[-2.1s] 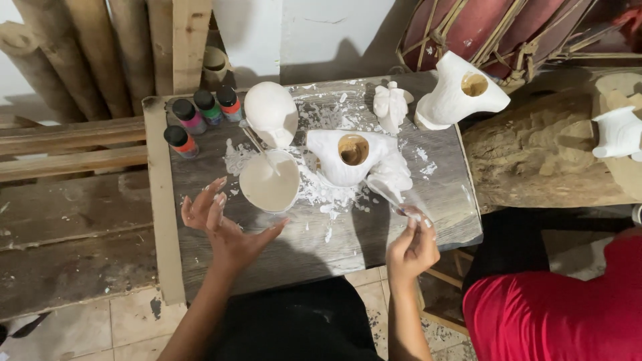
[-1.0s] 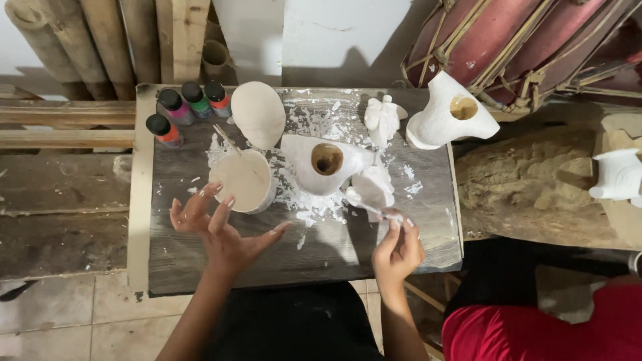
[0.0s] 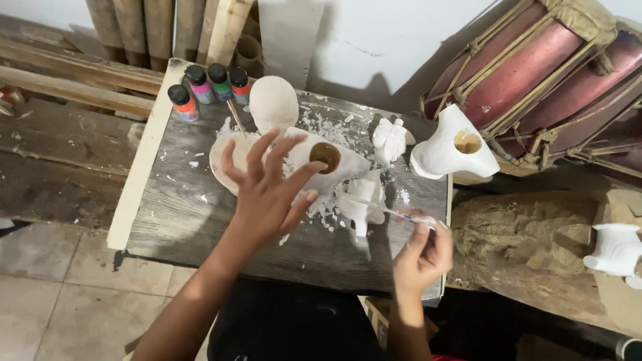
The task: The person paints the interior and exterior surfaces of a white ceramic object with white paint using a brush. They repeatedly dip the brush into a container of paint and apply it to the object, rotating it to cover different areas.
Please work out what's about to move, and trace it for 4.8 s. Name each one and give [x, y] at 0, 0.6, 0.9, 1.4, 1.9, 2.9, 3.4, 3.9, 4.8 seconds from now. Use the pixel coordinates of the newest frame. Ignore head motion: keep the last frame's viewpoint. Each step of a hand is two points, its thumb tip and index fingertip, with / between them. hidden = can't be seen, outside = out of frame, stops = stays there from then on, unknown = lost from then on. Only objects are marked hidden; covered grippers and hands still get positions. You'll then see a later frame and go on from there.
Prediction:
thin paintbrush: [391, 212] [395, 204] [396, 206] [396, 204] [397, 202] [399, 194] [236, 158] [237, 157] [352, 184]
left hand: [316, 195]/[318, 174] [340, 170]/[316, 170] [339, 169]/[314, 170] [346, 168]/[317, 169] [347, 167]/[314, 171] [223, 193]/[256, 140] [251, 200]/[200, 144] [239, 199]/[196, 133] [248, 203]/[204, 135]
right hand: [425, 225]/[419, 221] [418, 211]/[409, 209] [421, 216]/[413, 215] [420, 209]/[411, 207] [419, 206]/[411, 206] [433, 218]/[427, 207] [229, 178]/[229, 171] [239, 167]/[237, 166] [399, 187]/[390, 186]

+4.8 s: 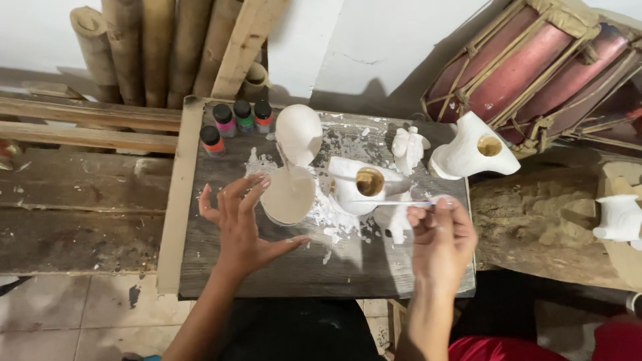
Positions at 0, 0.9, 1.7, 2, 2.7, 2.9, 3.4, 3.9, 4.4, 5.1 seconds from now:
thin paintbrush: [399, 203] [448, 198] [452, 195] [454, 196] [463, 189] [463, 192] [449, 205] [455, 207] [462, 193] [447, 173]
white torso figure with hole, partly painted: [365, 187] [375, 184] [383, 183] [384, 183] [388, 183] [388, 183] [388, 182] [387, 181] stops
left hand: [312, 237]/[269, 183] [385, 205]/[374, 188] [404, 197]/[377, 196] [405, 198]/[377, 195] [406, 198]/[382, 196] [405, 198]/[382, 195] [407, 198]/[383, 194] [404, 199]/[381, 193] [405, 200]/[379, 192] [400, 197]/[377, 186]
right hand: [446, 201]/[437, 201] [503, 206]/[495, 202] [505, 203]/[492, 200] [499, 206]/[488, 203] [509, 200]/[494, 199] [502, 204]/[489, 200] [479, 226]/[476, 216] [491, 229]/[489, 220] [502, 216]/[492, 206] [490, 187]/[490, 176]

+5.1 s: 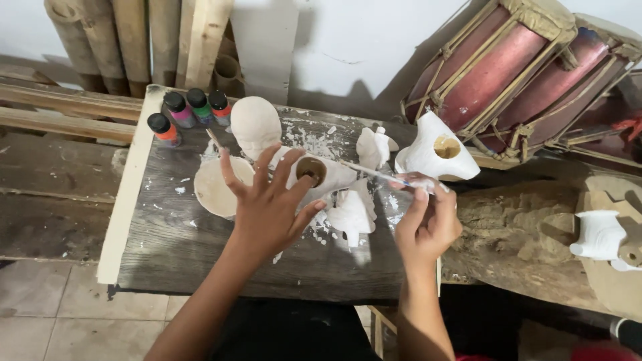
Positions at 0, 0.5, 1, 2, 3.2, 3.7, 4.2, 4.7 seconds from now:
thin paintbrush: [381, 175] [383, 181] [370, 177] [237, 212] hidden hidden hidden hidden
white torso figure with hole, partly painted: [320, 176] [315, 180] [309, 182] [282, 180] [287, 180] [286, 183] [277, 177] [289, 168]
left hand: [326, 198]/[309, 185] [324, 200]/[303, 189] [316, 206]/[304, 184] [163, 178]/[211, 169] [128, 170]/[196, 164] [108, 174]/[183, 163] [116, 202]/[185, 182] [128, 213]/[192, 191]
right hand: [423, 192]/[426, 180] [426, 192]/[423, 183] [408, 185]/[409, 178] [254, 221]/[254, 215] [305, 185]/[309, 190] [306, 196]/[315, 196] [306, 199]/[299, 184] [340, 168]/[325, 175]

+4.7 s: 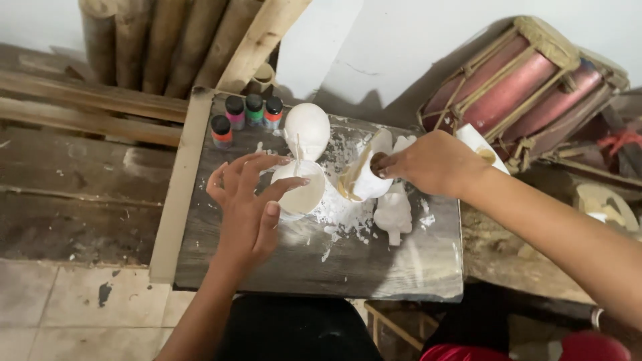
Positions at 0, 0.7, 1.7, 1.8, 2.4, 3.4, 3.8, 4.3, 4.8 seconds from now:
thin paintbrush: hidden hidden hidden hidden hidden [380, 249] [327, 222] [300, 211] [306, 200]
left hand: [275, 205]/[305, 186] [358, 212]/[349, 190] [372, 194]/[355, 192] [372, 196]/[355, 201] [350, 202]/[332, 228] [302, 200]/[311, 189] [290, 224]/[270, 175] [290, 227]/[272, 159] [297, 222]/[277, 159]
right hand: [417, 169]/[394, 175] [415, 166]/[405, 175] [397, 160]/[394, 170] [393, 161]/[395, 170] [396, 161]/[396, 168] [386, 267]/[378, 253] [320, 246]/[325, 223] [299, 217]/[298, 211] [302, 208]/[306, 199]

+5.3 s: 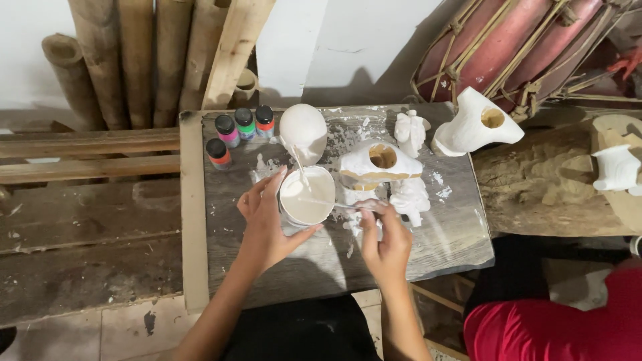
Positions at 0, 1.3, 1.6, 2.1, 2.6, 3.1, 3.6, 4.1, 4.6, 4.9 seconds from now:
thin paintbrush: [339, 206] [390, 202] [402, 207] [396, 208] [393, 208] [412, 203] [414, 198] [419, 186] [428, 173] [427, 190]
left hand: [316, 228]/[282, 171] [310, 233]/[268, 178] [311, 234]/[266, 176] [312, 234]/[268, 177] [314, 234]/[272, 177] [320, 233]/[276, 179] [349, 225]/[331, 187] [401, 202]/[398, 171] [407, 197]/[394, 162] [407, 196]/[396, 164]
right hand: [370, 210]/[363, 207] [427, 216]/[424, 215] [437, 228]/[436, 226] [431, 230]/[427, 228] [426, 226]/[423, 227] [446, 224]/[443, 223] [442, 214]/[437, 215] [451, 192]/[444, 192] [457, 176]/[451, 178] [446, 191]/[442, 187]

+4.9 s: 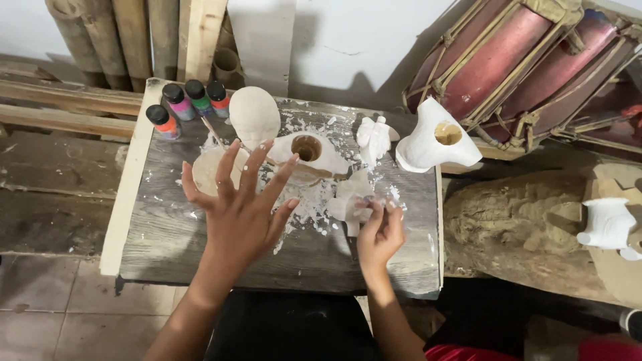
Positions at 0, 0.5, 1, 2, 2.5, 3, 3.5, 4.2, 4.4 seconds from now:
thin paintbrush: [359, 201] [364, 188] [363, 186] [359, 197] [358, 189] [359, 191] [339, 198] [309, 201] [304, 203]
left hand: [300, 196]/[296, 159] [303, 194]/[296, 157] [306, 195]/[297, 156] [304, 192]/[294, 157] [304, 193]/[293, 157] [303, 194]/[293, 156] [302, 193]/[293, 159] [283, 169]/[284, 159] [281, 170]/[277, 163]
right hand: [379, 206]/[374, 201] [385, 192]/[381, 192] [389, 185]/[382, 189] [380, 196]/[375, 197] [382, 187]/[377, 184] [385, 192]/[382, 189] [361, 202]/[356, 202] [326, 213]/[324, 206] [322, 221]/[323, 217]

